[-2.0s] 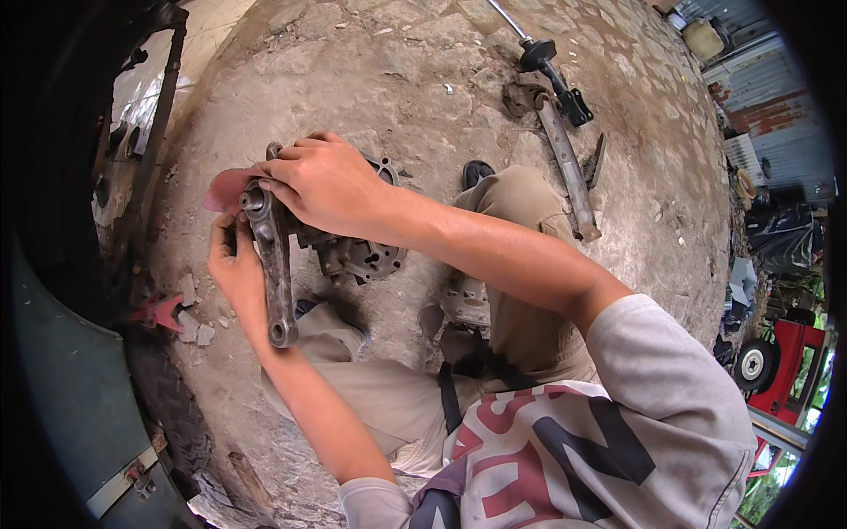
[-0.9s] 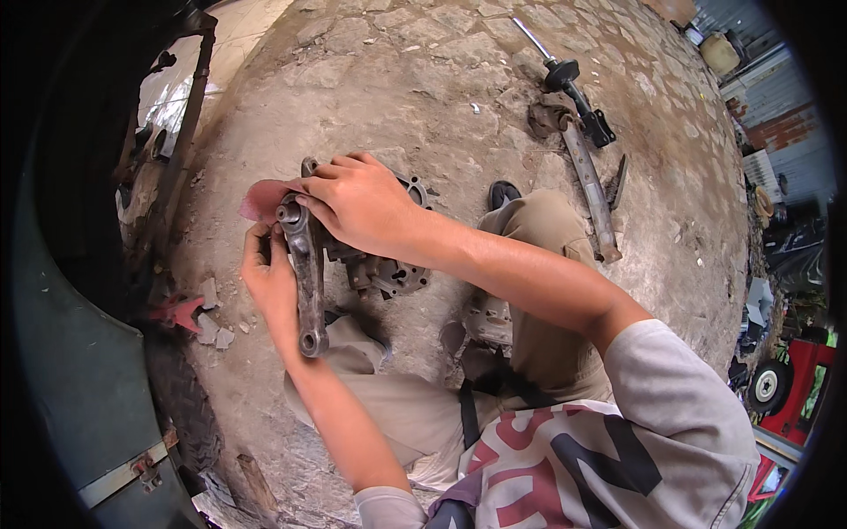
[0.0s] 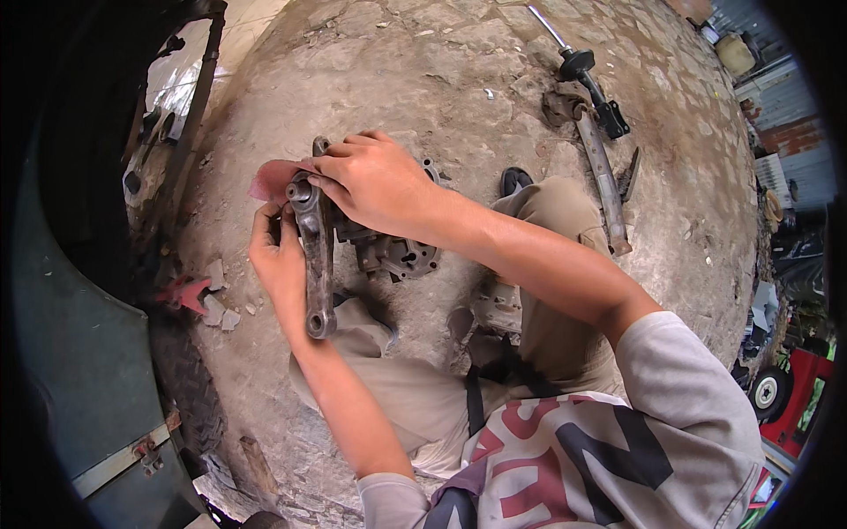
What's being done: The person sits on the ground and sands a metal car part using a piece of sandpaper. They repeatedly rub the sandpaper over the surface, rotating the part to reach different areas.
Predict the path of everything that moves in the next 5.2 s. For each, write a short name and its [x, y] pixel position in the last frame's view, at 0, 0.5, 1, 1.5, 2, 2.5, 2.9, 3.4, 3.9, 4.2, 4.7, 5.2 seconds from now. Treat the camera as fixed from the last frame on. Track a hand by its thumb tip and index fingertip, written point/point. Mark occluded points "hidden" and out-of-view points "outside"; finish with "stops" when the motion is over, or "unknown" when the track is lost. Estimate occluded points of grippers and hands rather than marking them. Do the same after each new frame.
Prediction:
reddish sandpaper strip: [275, 177] [280, 170] [276, 170] [271, 169] [271, 171] [273, 174] [281, 166] [274, 171] [283, 177] [283, 168] [280, 175] [284, 163]
right hand: [315, 184]/[314, 169] [322, 178]/[322, 168] [314, 177]/[314, 164] [310, 177]/[310, 164] [310, 177]/[313, 166] [313, 177]/[315, 165] [318, 173]/[326, 166] [314, 175]/[327, 169] [317, 177]/[326, 168] [319, 171]/[333, 168] [313, 173]/[322, 163] [318, 171]/[325, 162]

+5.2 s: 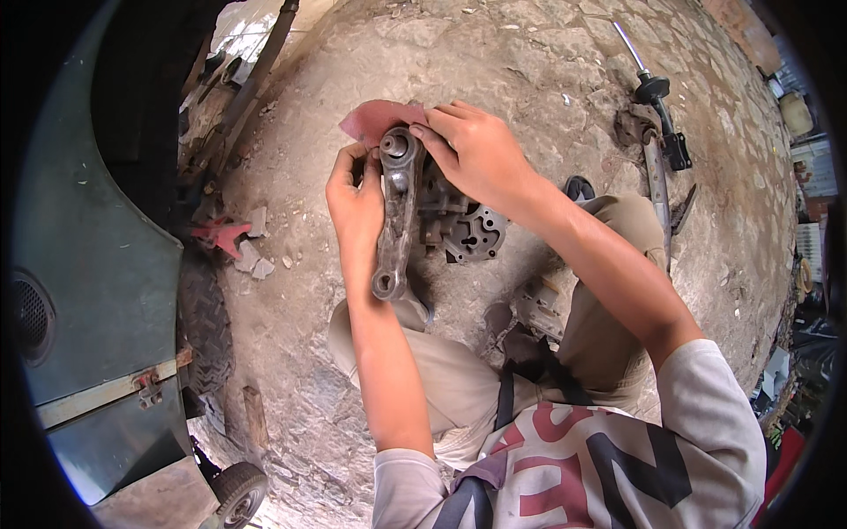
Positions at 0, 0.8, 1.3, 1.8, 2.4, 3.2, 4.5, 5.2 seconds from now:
reddish sandpaper strip: [376, 118] [374, 124] [372, 126] [369, 127] [369, 130] [364, 136] [374, 136] [378, 128]

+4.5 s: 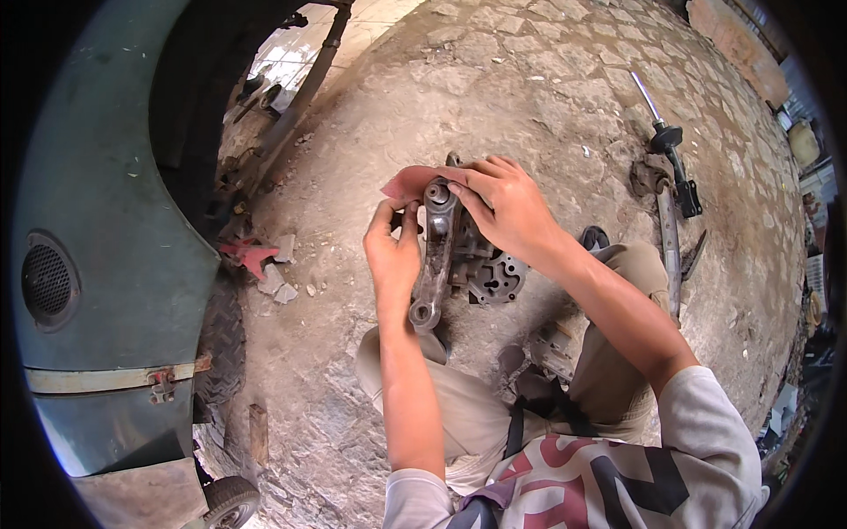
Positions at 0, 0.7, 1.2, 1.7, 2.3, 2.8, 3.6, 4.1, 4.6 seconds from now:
reddish sandpaper strip: [416, 180] [419, 173] [416, 175] [414, 175] [412, 174] [412, 175] [427, 163] [425, 168] [414, 178]
left hand: [412, 208]/[413, 202] [414, 209]/[414, 206] [413, 209]/[413, 209] [412, 216]/[412, 212] [415, 216]/[416, 208] [412, 210]/[417, 206] [418, 191]/[420, 186] [415, 196]/[414, 190] [412, 203]/[415, 201]
right hand: [454, 187]/[452, 179] [454, 184]/[452, 176] [452, 183]/[454, 177] [447, 172]/[446, 168] [450, 172]/[448, 170] [449, 177]/[451, 172] [464, 187]/[473, 188] [464, 185]/[471, 183] [452, 180]/[462, 178]

